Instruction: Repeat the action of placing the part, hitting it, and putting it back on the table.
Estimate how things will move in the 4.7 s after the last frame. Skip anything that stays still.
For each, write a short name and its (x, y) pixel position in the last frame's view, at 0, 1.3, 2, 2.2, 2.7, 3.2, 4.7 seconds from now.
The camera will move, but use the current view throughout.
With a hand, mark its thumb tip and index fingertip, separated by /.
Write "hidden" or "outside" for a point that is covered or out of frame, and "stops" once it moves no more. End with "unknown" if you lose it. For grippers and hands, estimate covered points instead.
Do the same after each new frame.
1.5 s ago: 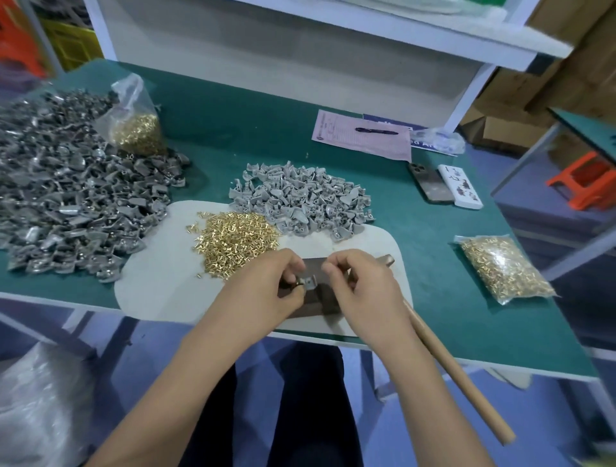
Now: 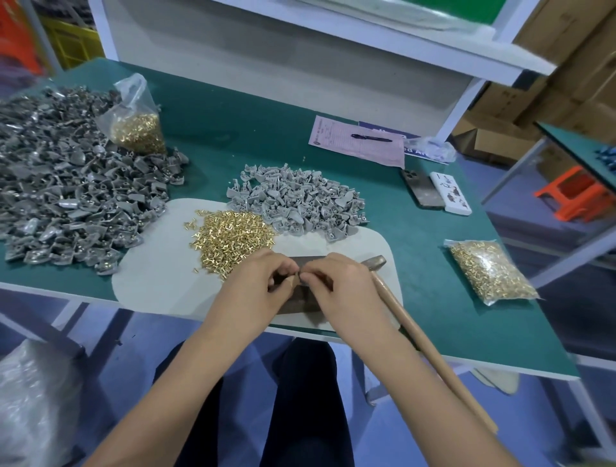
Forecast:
wooden-handled hammer: (426, 345) (349, 260) (445, 349) (370, 276) (422, 350) stops
small grey clip: (297, 277) (302, 279) (303, 280) (302, 280) (194, 287) (99, 273) hidden
left hand: (293, 280)/(299, 275) (296, 273)/(295, 274) (295, 272)/(294, 274) (294, 274)/(293, 276) (191, 294)/(186, 290) (94, 275)/(91, 273) (270, 236)/(272, 244)
right hand: (307, 275)/(301, 277) (344, 262)/(352, 281) (394, 292)/(385, 282) (368, 280)/(362, 276) (204, 287)/(200, 283) (108, 269)/(105, 270) (289, 247)/(288, 236)

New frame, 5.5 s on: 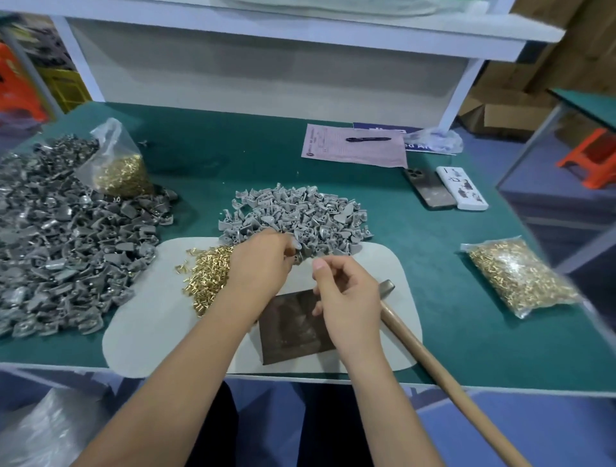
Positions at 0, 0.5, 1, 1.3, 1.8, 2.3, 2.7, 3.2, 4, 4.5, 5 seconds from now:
wooden-handled hammer: (443, 378) (443, 378) (443, 378) (443, 378) (443, 378) (443, 378) (447, 385) (328, 317) (341, 309) (457, 396) (393, 353)
small grey clip: (294, 253) (289, 294) (290, 325) (289, 325) (288, 327) (288, 326) (298, 325) (303, 323) (305, 323) (302, 320) (174, 322)
left hand: (293, 251)/(292, 249) (280, 292)/(282, 288) (280, 326)/(281, 317) (284, 322)/(282, 316) (282, 322)/(279, 317) (283, 321)/(283, 315) (291, 315)/(288, 313) (298, 312)/(297, 306) (299, 308)/(296, 303) (294, 313)/(293, 312) (171, 329)/(167, 323)
right hand: (320, 260)/(315, 265) (314, 271)/(310, 275) (296, 323)/(292, 318) (294, 322)/(289, 321) (295, 327)/(296, 332) (291, 324)/(289, 325) (399, 331)/(405, 323) (348, 314)/(329, 295) (360, 316)/(347, 289) (397, 332)/(377, 303) (185, 321)/(180, 318)

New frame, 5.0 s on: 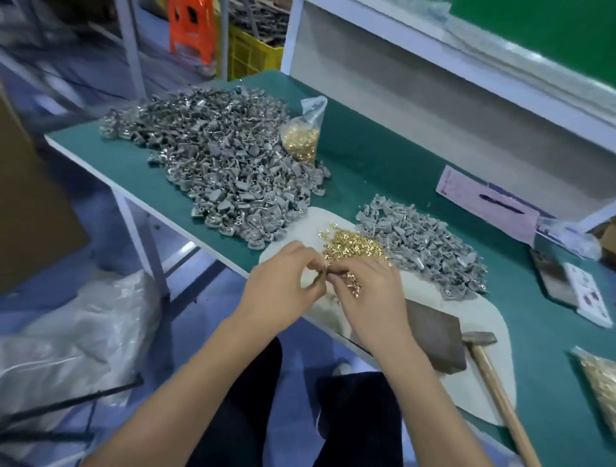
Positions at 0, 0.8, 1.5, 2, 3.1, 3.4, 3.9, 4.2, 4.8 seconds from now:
small grey clip: (325, 272) (263, 243) hidden hidden hidden hidden hidden hidden hidden
small grey clip: hidden hidden hidden hidden (458, 294) (452, 298) (438, 329) (434, 339) (434, 338)
tiny brass rivet: hidden hidden hidden (427, 294) (476, 339) (476, 338) (473, 339) (467, 344) (440, 335)
left hand: (324, 277)/(321, 271) (261, 245)/(259, 240) (339, 267)/(334, 268) (435, 283)/(418, 299) (448, 296)/(463, 288) (441, 297)/(453, 297) (433, 337)/(456, 322) (429, 349)/(439, 313) (430, 334)/(434, 330)
right hand: (332, 277)/(329, 272) (270, 241)/(263, 238) (403, 270)/(399, 258) (424, 301)/(429, 290) (477, 346)/(480, 347) (476, 346)/(480, 349) (475, 346)/(476, 348) (469, 350)/(471, 352) (442, 340)/(443, 341)

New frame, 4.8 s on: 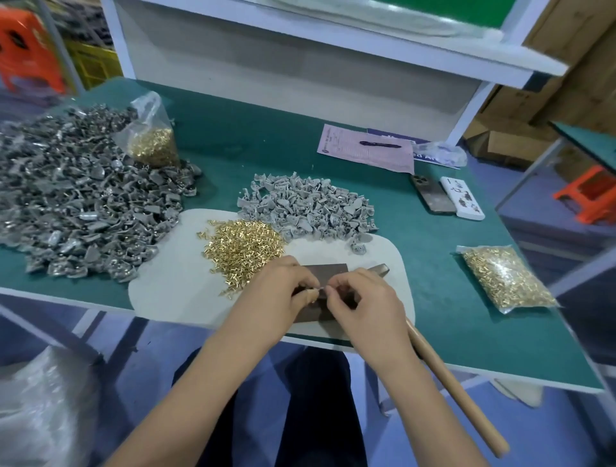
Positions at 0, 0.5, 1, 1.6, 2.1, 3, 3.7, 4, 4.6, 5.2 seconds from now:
wooden-handled hammer: (435, 362) (435, 362) (435, 362) (435, 362) (373, 277) (347, 288) (447, 364) (415, 342) stops
small grey clip: (321, 293) (315, 291) (316, 291) (321, 292) (322, 293) (318, 297) (319, 290) (290, 277) (111, 296) (103, 272)
left hand: (318, 290)/(321, 285) (308, 290)/(316, 286) (312, 291)/(316, 289) (313, 290)/(315, 292) (318, 286)/(315, 287) (315, 285)/(316, 284) (313, 288)/(314, 286) (286, 284)/(284, 283) (105, 303)/(98, 292) (105, 288)/(103, 280)
right hand: (329, 292)/(328, 292) (318, 285)/(318, 285) (321, 281)/(317, 285) (363, 272)/(361, 268) (381, 280)/(373, 290) (357, 293)/(348, 276) (397, 306)/(385, 277) (299, 277)/(294, 265) (119, 289)/(118, 292) (113, 263)/(108, 261)

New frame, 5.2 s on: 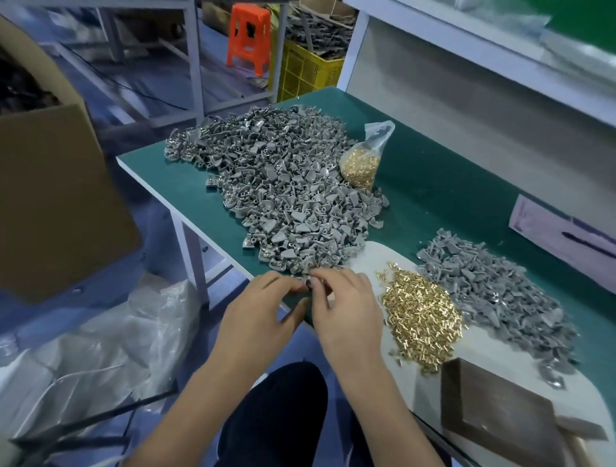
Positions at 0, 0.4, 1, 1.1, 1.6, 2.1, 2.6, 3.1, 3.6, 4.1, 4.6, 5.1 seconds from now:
wooden-handled hammer: (580, 451) (580, 451) (580, 451) (580, 451) (580, 451) (580, 451) (580, 451) (580, 451) (580, 451) (580, 451) (580, 451) outside
small grey clip: hidden hidden hidden hidden hidden hidden (500, 321) (523, 344) (516, 419) (501, 413) stops
tiny brass rivet: hidden hidden hidden hidden (509, 358) (534, 365) (566, 373) (559, 368) (560, 419) (508, 412) hidden hidden
left hand: (305, 300)/(306, 291) (395, 339)/(395, 308) (432, 334)/(431, 333) (436, 330)/(439, 330) (502, 352)/(498, 367) (539, 360)/(519, 374) (500, 322)/(504, 312) (526, 355)/(537, 339) (512, 418)/(519, 416) (492, 408)/(502, 409) (493, 408)/(501, 401) (496, 406)/(500, 403)
right hand: (317, 277)/(311, 272) (451, 333)/(446, 326) (493, 356)/(484, 351) (494, 356)/(484, 350) (512, 367)/(516, 356) (536, 368)/(543, 372) (559, 370)/(563, 381) (556, 369)/(557, 373) (558, 426)/(563, 424) (511, 413)/(505, 418) (514, 413)/(502, 417) outside/(595, 463)

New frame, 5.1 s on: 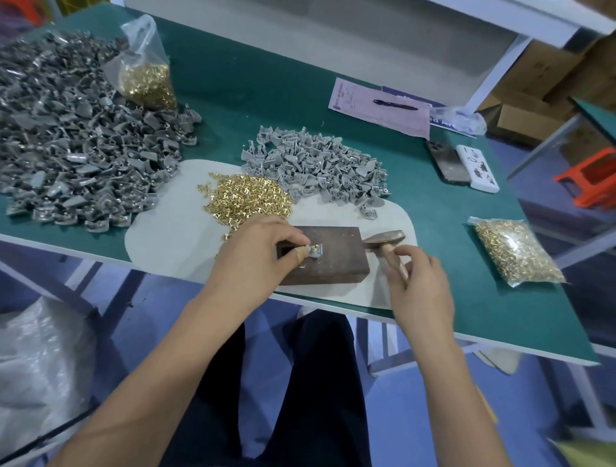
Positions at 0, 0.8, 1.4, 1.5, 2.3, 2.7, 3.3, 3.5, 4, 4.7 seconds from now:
wooden-handled hammer: (396, 262) (376, 226) (370, 232) (416, 316) (386, 289) stops
small grey clip: (315, 251) (316, 251) (317, 251) (314, 256) (252, 244) (116, 251) (104, 220) (108, 210) hidden hidden
left hand: (308, 247)/(311, 243) (311, 244)/(308, 241) (311, 244)/(309, 238) (311, 245)/(308, 238) (248, 250)/(251, 242) (103, 252)/(97, 242) (91, 233)/(95, 220) (98, 229)/(104, 214) (216, 247)/(219, 229) (224, 241)/(227, 243)
right hand: (388, 265)/(397, 255) (373, 233)/(373, 213) (365, 240)/(364, 219) (344, 251)/(340, 235) (259, 242)/(254, 234) (130, 244)/(125, 246) (116, 209)/(115, 211) (116, 199)/(116, 198) (284, 207)/(285, 207) (301, 212)/(295, 214)

